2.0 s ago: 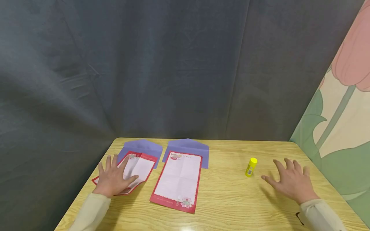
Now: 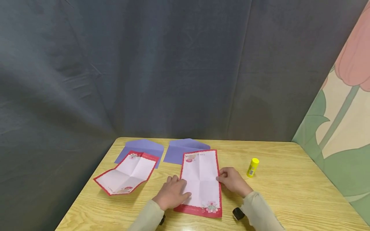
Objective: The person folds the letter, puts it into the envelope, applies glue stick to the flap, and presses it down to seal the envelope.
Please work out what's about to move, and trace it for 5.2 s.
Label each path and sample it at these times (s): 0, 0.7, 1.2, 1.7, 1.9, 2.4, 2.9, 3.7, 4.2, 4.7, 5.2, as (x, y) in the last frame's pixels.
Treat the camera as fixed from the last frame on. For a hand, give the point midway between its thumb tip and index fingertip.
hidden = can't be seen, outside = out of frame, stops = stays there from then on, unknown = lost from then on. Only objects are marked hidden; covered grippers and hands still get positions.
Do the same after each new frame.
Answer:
red-bordered letter paper: (200, 181) (202, 172) (203, 188) (203, 185) (203, 186) (200, 194) (203, 195) (203, 184) (211, 179) (214, 184) (216, 185)
purple envelope: (182, 150) (182, 150) (182, 150) (182, 150) (182, 150) (182, 150) (182, 150) (182, 150) (182, 150) (190, 157) (196, 175)
left hand: (191, 191) (186, 170) (187, 170) (188, 168) (190, 171) (196, 173) (200, 177) (195, 174) (190, 162) (188, 168) (193, 188)
right hand: (221, 178) (226, 171) (227, 171) (225, 169) (222, 170) (213, 176) (213, 176) (213, 175) (221, 173) (224, 174) (226, 176)

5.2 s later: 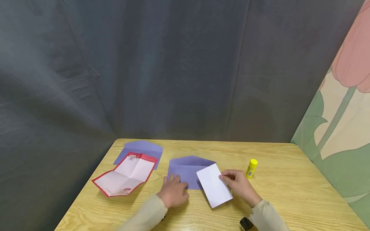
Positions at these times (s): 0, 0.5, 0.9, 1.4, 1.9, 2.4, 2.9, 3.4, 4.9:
red-bordered letter paper: (214, 185) (214, 185) (212, 184) (214, 177) (213, 163) (204, 168) (207, 171) (201, 174) hidden
purple envelope: (191, 173) (195, 181) (194, 179) (197, 182) (201, 185) (207, 189) (208, 189) (208, 189) (204, 172)
left hand: (192, 189) (194, 189) (188, 185) (188, 187) (189, 188) (193, 186) (193, 186) (195, 186) (190, 171)
right hand: (224, 177) (225, 176) (222, 176) (226, 171) (226, 163) (216, 164) (218, 167) (211, 176) (215, 170)

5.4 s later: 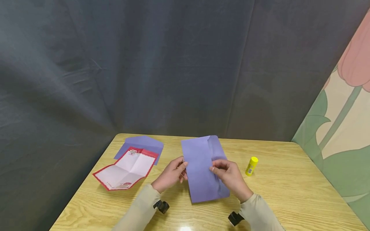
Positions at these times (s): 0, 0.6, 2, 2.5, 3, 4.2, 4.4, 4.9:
yellow glue stick: (251, 166) (251, 166) (251, 166) (251, 166) (251, 166) (248, 167) (242, 165) (215, 171)
yellow glue stick cap: (254, 160) (254, 160) (254, 160) (254, 160) (254, 160) (251, 160) (243, 156) (211, 160)
left hand: (190, 167) (192, 167) (189, 183) (190, 181) (186, 177) (181, 182) (186, 178) (203, 168)
right hand: (215, 167) (217, 168) (223, 180) (226, 174) (257, 156) (250, 169) (243, 168) (216, 173)

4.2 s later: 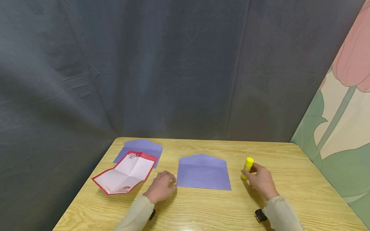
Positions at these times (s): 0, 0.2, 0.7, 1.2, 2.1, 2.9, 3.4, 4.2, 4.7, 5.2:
yellow glue stick: (247, 169) (241, 167) (214, 173) (202, 179) (202, 182) (203, 183) (207, 180) (211, 179) (212, 170) (207, 166)
yellow glue stick cap: (250, 161) (242, 157) (210, 162) (198, 168) (198, 170) (195, 170) (185, 166) (167, 172) stops
left hand: (180, 184) (185, 181) (202, 170) (206, 171) (205, 172) (202, 172) (192, 167) (172, 175) (185, 178) (195, 194)
right hand: (249, 170) (242, 169) (215, 175) (204, 183) (205, 187) (205, 186) (207, 182) (211, 179) (214, 172) (209, 166)

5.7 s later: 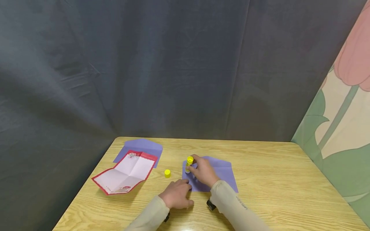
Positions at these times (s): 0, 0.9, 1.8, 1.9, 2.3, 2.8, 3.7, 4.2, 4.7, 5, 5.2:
yellow glue stick: (188, 165) (192, 166) (196, 167) (197, 167) (202, 167) (212, 167) (225, 167) (232, 166) stops
left hand: (197, 196) (196, 195) (200, 196) (200, 196) (200, 195) (201, 195) (200, 195) (201, 196) (203, 195) (198, 183) (181, 173)
right hand: (191, 165) (195, 167) (198, 167) (199, 167) (204, 167) (213, 168) (228, 167) (234, 166) (237, 164) (239, 163) (240, 167)

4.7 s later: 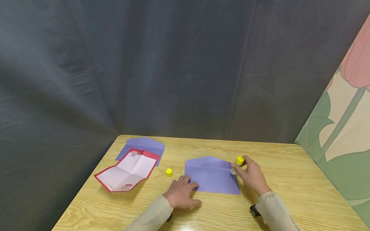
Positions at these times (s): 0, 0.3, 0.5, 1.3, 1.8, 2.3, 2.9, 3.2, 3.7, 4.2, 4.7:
yellow glue stick: (237, 166) (238, 165) (236, 165) (226, 173) (209, 181) (204, 183) (204, 184) (204, 187) (211, 175) (241, 164) (251, 168)
yellow glue stick cap: (169, 172) (169, 172) (170, 172) (172, 171) (189, 168) (197, 170) (198, 173) (198, 176) (210, 163) (244, 158) (253, 162)
left hand: (204, 195) (200, 183) (183, 172) (176, 173) (193, 170) (201, 173) (203, 175) (203, 179) (204, 178) (200, 193) (197, 195)
right hand: (239, 164) (241, 164) (242, 168) (228, 170) (211, 179) (206, 182) (205, 183) (205, 185) (214, 173) (245, 164) (255, 167)

